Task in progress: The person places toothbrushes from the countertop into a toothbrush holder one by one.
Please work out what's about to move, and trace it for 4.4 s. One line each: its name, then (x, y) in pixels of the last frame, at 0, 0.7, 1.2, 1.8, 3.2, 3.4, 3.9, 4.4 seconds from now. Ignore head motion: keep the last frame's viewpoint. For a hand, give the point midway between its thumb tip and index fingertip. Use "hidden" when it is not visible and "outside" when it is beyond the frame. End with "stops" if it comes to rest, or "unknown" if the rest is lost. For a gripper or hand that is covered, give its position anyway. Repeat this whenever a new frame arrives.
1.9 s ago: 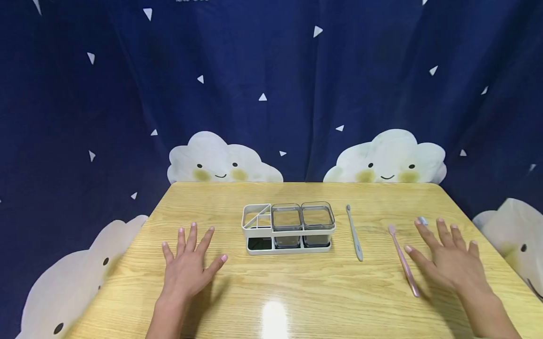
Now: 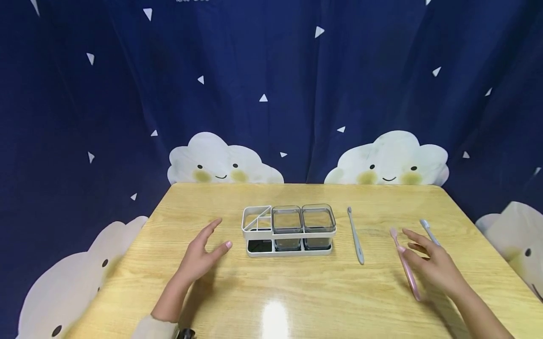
left hand: (228, 231) (236, 227) (240, 224) (247, 221) (250, 218) stops
right hand: (404, 238) (401, 233) (395, 229) (388, 223) (371, 217) (368, 218) (363, 218) (361, 219)

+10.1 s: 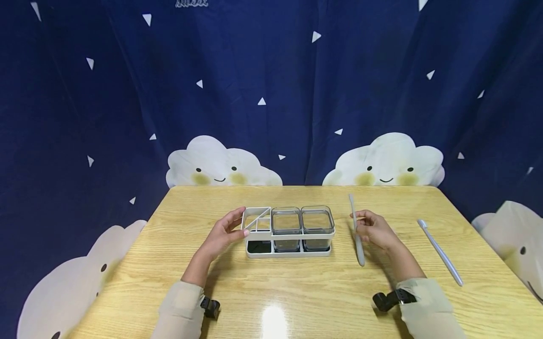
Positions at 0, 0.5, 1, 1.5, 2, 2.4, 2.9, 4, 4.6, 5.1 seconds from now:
gray toothbrush: (356, 230) (359, 226) (357, 226) (356, 223) (352, 221) (349, 218) (347, 216) (328, 204) (316, 201) (305, 197)
right hand: (354, 221) (358, 218) (356, 218) (355, 215) (352, 213) (348, 211) (346, 208) (329, 196) (319, 190) (310, 185)

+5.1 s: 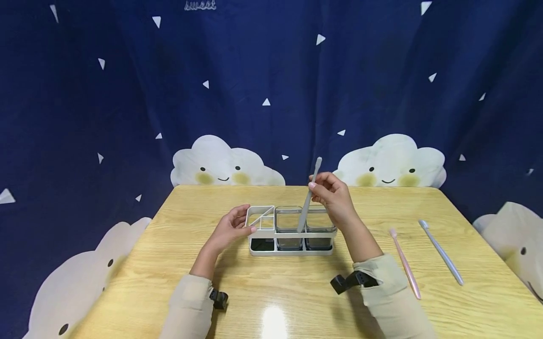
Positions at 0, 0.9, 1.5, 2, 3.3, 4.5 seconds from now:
gray toothbrush: (309, 195) (286, 195) (279, 203) (273, 212) (272, 219) (272, 220)
right hand: (313, 183) (292, 186) (284, 194) (277, 201) (274, 210) (283, 205)

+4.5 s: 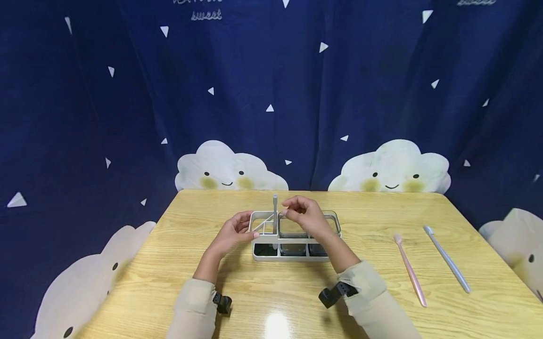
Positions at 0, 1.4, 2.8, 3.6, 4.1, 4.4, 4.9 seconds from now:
right hand: (286, 209) (316, 218) (357, 219) (376, 223) (383, 228) (388, 229) (395, 231)

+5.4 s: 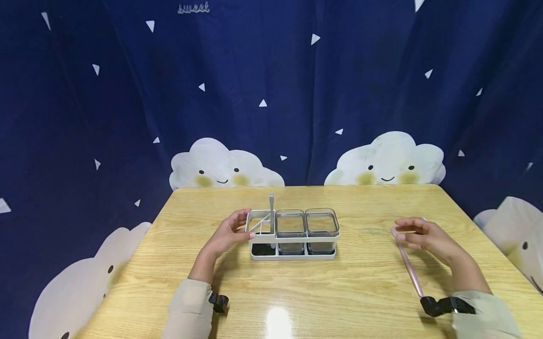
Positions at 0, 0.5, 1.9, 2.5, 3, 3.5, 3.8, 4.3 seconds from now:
pink toothbrush: (408, 263) (408, 263) (407, 262) (406, 263) (406, 263) (409, 261) (408, 260) (402, 252)
right hand: (400, 230) (404, 236) (402, 248) (401, 250) (400, 249) (402, 248) (401, 244) (398, 238)

